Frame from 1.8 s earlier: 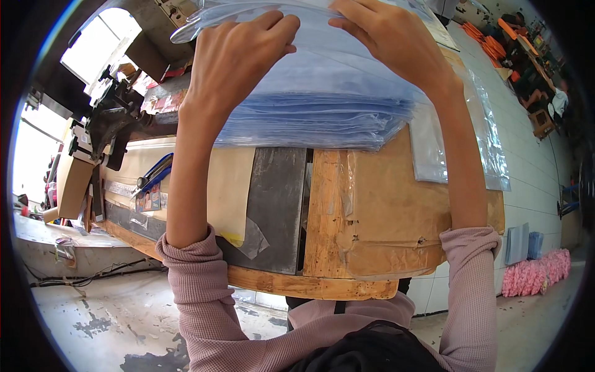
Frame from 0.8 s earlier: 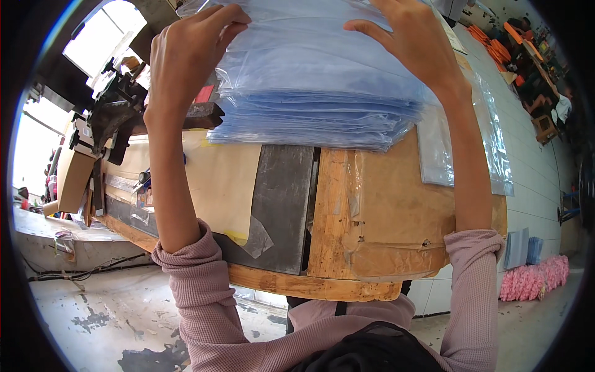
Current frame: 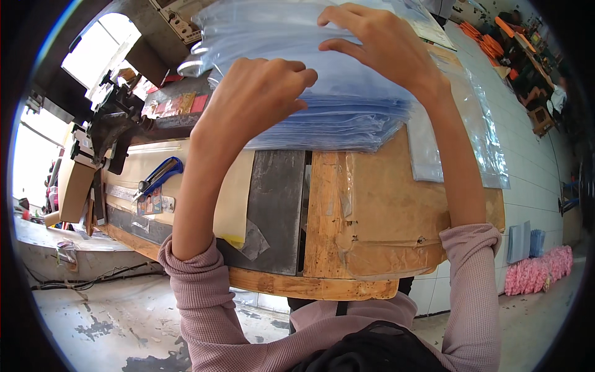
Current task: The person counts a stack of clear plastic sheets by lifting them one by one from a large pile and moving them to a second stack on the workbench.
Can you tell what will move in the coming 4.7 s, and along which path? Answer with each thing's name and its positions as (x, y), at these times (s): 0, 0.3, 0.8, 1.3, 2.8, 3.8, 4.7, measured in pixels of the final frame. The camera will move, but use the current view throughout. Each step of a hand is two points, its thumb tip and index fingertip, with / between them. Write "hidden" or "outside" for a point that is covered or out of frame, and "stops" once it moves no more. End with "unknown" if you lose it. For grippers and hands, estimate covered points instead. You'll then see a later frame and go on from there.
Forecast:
large pile of bluish clear plastic sheets: (316, 65) (316, 65) (313, 62) (317, 67) (311, 58) (308, 55) (324, 48)
left hand: (297, 101)/(301, 82) (290, 97)/(301, 72) (278, 50)/(273, 50) (296, 55)/(298, 48) (274, 75)/(274, 67) (271, 73)/(275, 64) (288, 99)/(284, 107)
right hand: (325, 45)/(333, 24) (329, 39)/(337, 24) (329, 39)/(331, 11) (332, 36)/(333, 15) (332, 47)/(321, 39) (327, 56)/(325, 54) (312, 70)/(310, 63)

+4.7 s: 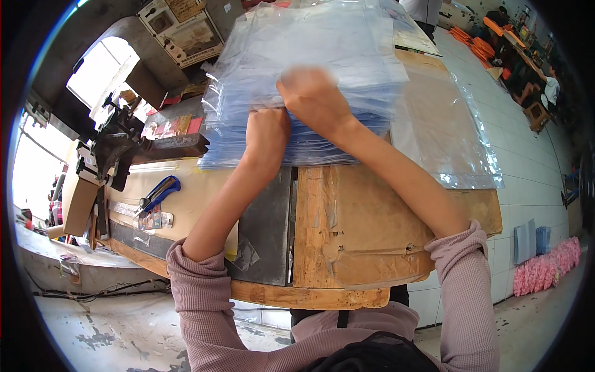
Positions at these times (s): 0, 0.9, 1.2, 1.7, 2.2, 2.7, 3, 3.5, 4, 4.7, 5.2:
large pile of bluish clear plastic sheets: (307, 67) (307, 68) (306, 70) (303, 69) (299, 70) (302, 69) (297, 67) (300, 71) (297, 72) (297, 76) (381, 100)
left hand: (277, 119)/(274, 126) (276, 119)/(272, 126) (275, 121)/(272, 126) (276, 120)/(272, 125) (258, 139)/(265, 110) (262, 140)/(267, 110) (266, 141)/(272, 112) (225, 94)/(227, 96) (219, 62)/(214, 77) (220, 65)/(227, 77) (265, 72)/(274, 94)
right hand: (296, 89)/(294, 83) (293, 92)/(293, 86) (295, 92)/(292, 83) (297, 97)/(291, 85) (394, 119)/(391, 96) (422, 29)/(408, 49) outside/(376, 10) (367, 15)/(363, 28) (365, 42)/(352, 56) (365, 41)/(357, 50) (487, 105)/(483, 110)

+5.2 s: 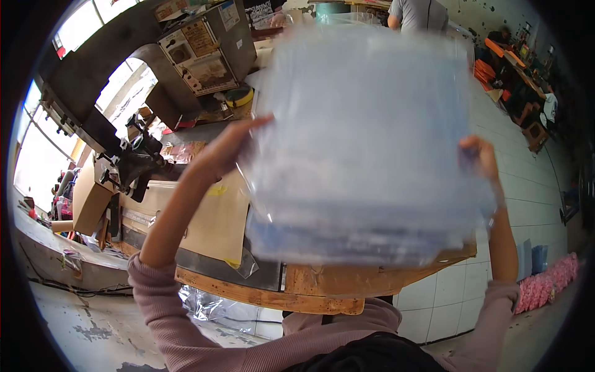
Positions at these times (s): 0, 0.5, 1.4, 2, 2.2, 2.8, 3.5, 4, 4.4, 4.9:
large pile of bluish clear plastic sheets: (361, 144) (356, 183) (335, 148) (350, 89) (335, 113) (332, 135) (346, 123) (290, 85) (297, 110) (294, 110)
left hand: (267, 119)/(274, 135) (281, 139)/(288, 158) (222, 145)/(229, 132) (244, 79)/(247, 70) (212, 100)/(218, 90) (221, 134)/(226, 126) (240, 114)/(244, 108) (221, 53)/(224, 54) (236, 97)/(233, 88) (215, 80)/(222, 96)
right hand: (460, 141)/(456, 146) (431, 174)/(421, 180) (434, 147)/(433, 132) (453, 116)/(453, 105) (457, 114)/(452, 103) (433, 138)/(429, 130) (436, 186)/(431, 181) (349, 100)/(348, 104) (351, 98)/(347, 106) (355, 90)/(346, 102)

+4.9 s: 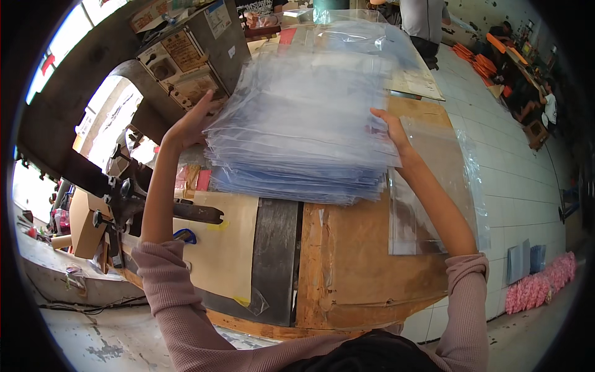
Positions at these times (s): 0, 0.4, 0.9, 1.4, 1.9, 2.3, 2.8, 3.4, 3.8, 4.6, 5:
thin stack of clear plastic sheets: (433, 188) (433, 188) (432, 185) (429, 187) (423, 196) stops
single clear plastic sheet: hidden hidden hidden hidden hidden hidden (309, 120) (307, 125) (309, 124) (333, 213) (359, 241)
left hand: (211, 93)/(221, 107) (259, 289)/(257, 244) (296, 305)/(289, 276) (288, 303)/(284, 276) (290, 303)/(286, 278) (327, 255)/(338, 235) (292, 205)/(301, 187) (282, 195)/(289, 174) (282, 195)/(289, 174) (301, 268)/(318, 248) (331, 157)/(318, 141)
right hand: (373, 107)/(361, 118) (448, 137)/(442, 129) (474, 173)/(468, 178) (468, 172)/(465, 174) (478, 170)/(482, 159) (379, 187)/(383, 144) (378, 185)/(367, 172) (386, 194)/(376, 181) (383, 187)/(368, 168) (407, 172)/(408, 154) (418, 220)/(418, 206)

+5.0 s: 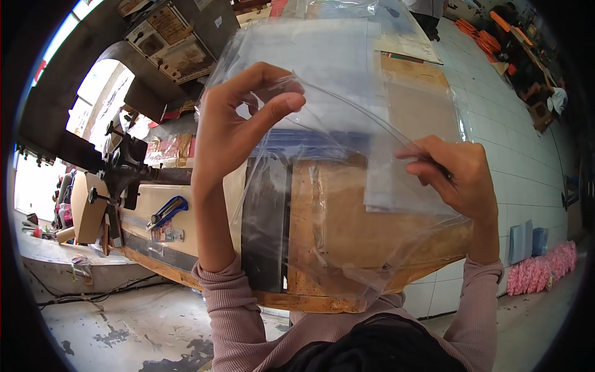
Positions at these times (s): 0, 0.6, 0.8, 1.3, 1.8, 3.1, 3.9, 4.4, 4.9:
thin stack of clear plastic sheets: (414, 153) (414, 153) (414, 153) (414, 153) (414, 153) (414, 153) (428, 144) (527, 109) outside
single clear plastic sheet: (344, 191) (337, 189) (336, 192) (299, 72) (292, 80) hidden hidden hidden hidden
left hand: (305, 96)/(293, 84) (295, 85)/(295, 78) (286, 84)/(290, 82) (164, 66)/(152, 55) (191, 94)/(185, 84) (315, 132)/(332, 73) (322, 117)/(321, 83) (306, 84)/(302, 82) (315, 106)/(306, 97)
right hand: (409, 169)/(409, 153) (401, 163)/(398, 149) (396, 178)/(392, 147) (412, 33)/(406, 28) (300, 142)/(254, 119) (472, 174)/(478, 177) (476, 176)/(478, 155) (554, 106)/(544, 60) unknown

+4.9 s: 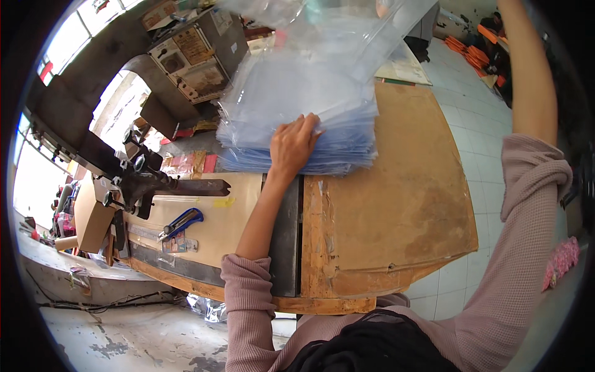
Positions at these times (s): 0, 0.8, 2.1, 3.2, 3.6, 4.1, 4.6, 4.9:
thin stack of clear plastic sheets: (344, 23) (296, 91) (378, 234) (423, 228) (434, 226) (459, 208) (370, 150) (377, 149)
left hand: (319, 130)/(311, 121) (315, 122)/(316, 120) (383, 321)/(398, 297) (385, 225)/(372, 208) (390, 198)/(381, 190) (398, 199)/(375, 167) (271, 209)/(258, 169) (270, 197)/(261, 157)
right hand: outside (357, 34)/(358, 27) (447, 228)/(440, 210) (427, 322)/(415, 317) (484, 211)/(470, 207) (501, 220)/(498, 190) (451, 192)/(467, 152) (451, 178)/(462, 140)

